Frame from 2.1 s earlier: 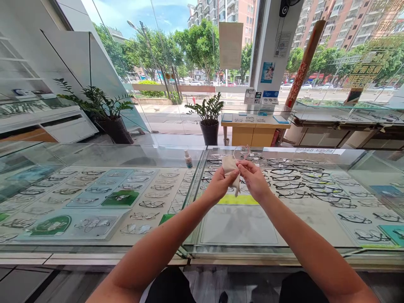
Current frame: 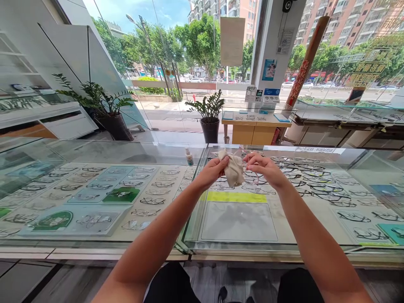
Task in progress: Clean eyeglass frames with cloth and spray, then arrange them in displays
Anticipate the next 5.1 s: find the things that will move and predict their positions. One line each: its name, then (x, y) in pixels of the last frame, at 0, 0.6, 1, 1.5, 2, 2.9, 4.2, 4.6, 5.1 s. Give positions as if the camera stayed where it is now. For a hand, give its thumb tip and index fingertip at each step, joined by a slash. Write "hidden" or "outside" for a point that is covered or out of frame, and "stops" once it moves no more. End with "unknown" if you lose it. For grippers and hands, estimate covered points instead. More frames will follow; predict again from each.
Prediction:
beige cleaning cloth: (233, 168) (232, 165) (228, 163) (222, 174) (161, 203) (147, 198) stops
clear pink eyeglasses: (243, 161) (240, 164) (237, 167) (246, 160) (281, 220) (248, 201) (226, 109) (226, 112) (230, 112)
left hand: (230, 158)/(232, 167) (238, 169)/(239, 164) (237, 165)/(235, 168) (221, 162)/(223, 173) (169, 192)/(150, 199) (241, 211)/(233, 175) (220, 117)/(203, 106) (223, 119)/(203, 107) (227, 121)/(205, 107)
right hand: (247, 167)/(249, 170) (242, 170)/(244, 174) (236, 174)/(238, 177) (255, 166)/(257, 170) (274, 204)/(277, 205) (254, 206)/(255, 208) (243, 120)/(250, 110) stops

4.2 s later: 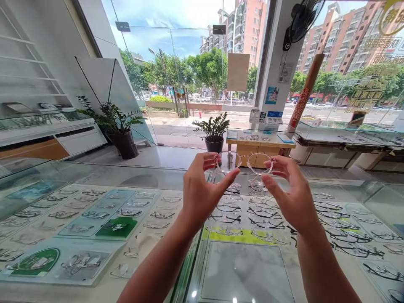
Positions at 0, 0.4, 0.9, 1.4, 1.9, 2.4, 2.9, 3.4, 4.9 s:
clear pink eyeglasses: (244, 162) (243, 162) (246, 162) (250, 162) (251, 162) (252, 163) (253, 162) (248, 157) (248, 157)
left hand: (238, 171)/(219, 158) (240, 171)/(219, 157) (244, 174)/(221, 158) (243, 174)/(226, 158) (243, 174)/(227, 157) (245, 175)/(228, 158) (244, 173)/(229, 156) (238, 165)/(225, 149) (242, 166)/(225, 151)
right hand: (262, 176)/(268, 161) (262, 173)/(264, 161) (263, 175)/(264, 159) (269, 173)/(273, 158) (270, 173)/(275, 159) (270, 174)/(273, 159) (270, 174)/(275, 160) (265, 169)/(271, 154) (264, 167)/(268, 152)

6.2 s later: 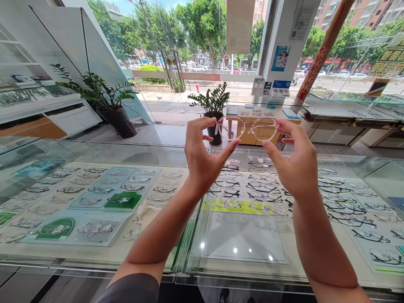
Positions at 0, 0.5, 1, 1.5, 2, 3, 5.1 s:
clear pink eyeglasses: (247, 129) (247, 130) (250, 134) (252, 139) (245, 145) (246, 139) (221, 184)
left hand: (239, 143)/(218, 121) (237, 142)/(216, 120) (238, 143)/(223, 123) (240, 149)/(229, 121) (244, 157)/(240, 131) (255, 156)/(252, 159) (251, 275)/(249, 273)
right hand: (266, 143)/(273, 120) (286, 133)/(281, 126) (291, 134)/(279, 131) (276, 140)/(272, 134) (259, 150)/(256, 153) (258, 145)/(255, 147) (233, 227)/(238, 218)

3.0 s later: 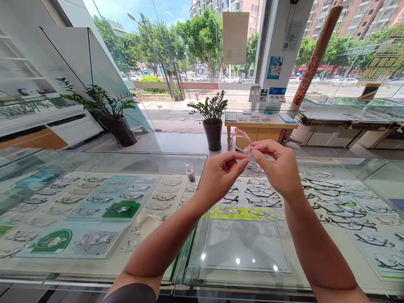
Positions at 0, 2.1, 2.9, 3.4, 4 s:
clear pink eyeglasses: (243, 145) (221, 191) (218, 206) stops
glass-fronted display drawer with white trays: (288, 242) (288, 242) (288, 242) (279, 237) (279, 231)
left hand: (250, 161)/(248, 164) (251, 283)/(249, 281) (234, 282)/(230, 282) (234, 280)/(230, 281) (236, 281)/(232, 288)
right hand: (253, 151)/(250, 153) (228, 231)/(235, 223) outside (336, 268)/(339, 271) (339, 276)/(342, 283)

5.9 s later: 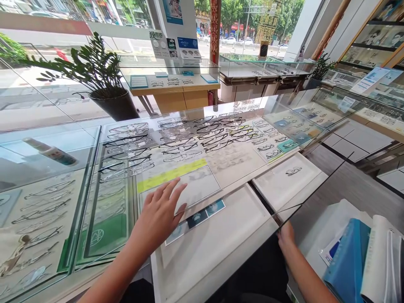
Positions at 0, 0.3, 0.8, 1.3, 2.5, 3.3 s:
black-framed eyeglasses: hidden hidden (242, 113) (226, 115) (229, 110) (242, 202)
left hand: (183, 202)/(185, 187) (182, 202)/(185, 186) (184, 205)/(179, 179) (177, 207)/(179, 179) (183, 213)/(180, 180) (182, 205)/(179, 179)
right hand: (286, 216)/(282, 219) (306, 220)/(307, 234) (238, 112)/(241, 116) (230, 119)/(230, 116) (233, 111)/(229, 106) (252, 197)/(236, 193)

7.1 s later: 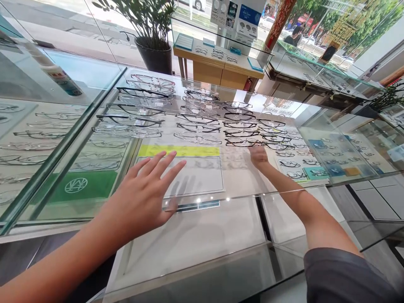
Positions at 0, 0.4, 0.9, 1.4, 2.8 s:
dark thin-framed eyeglasses with tag: hidden hidden (272, 124) (268, 123) (260, 195)

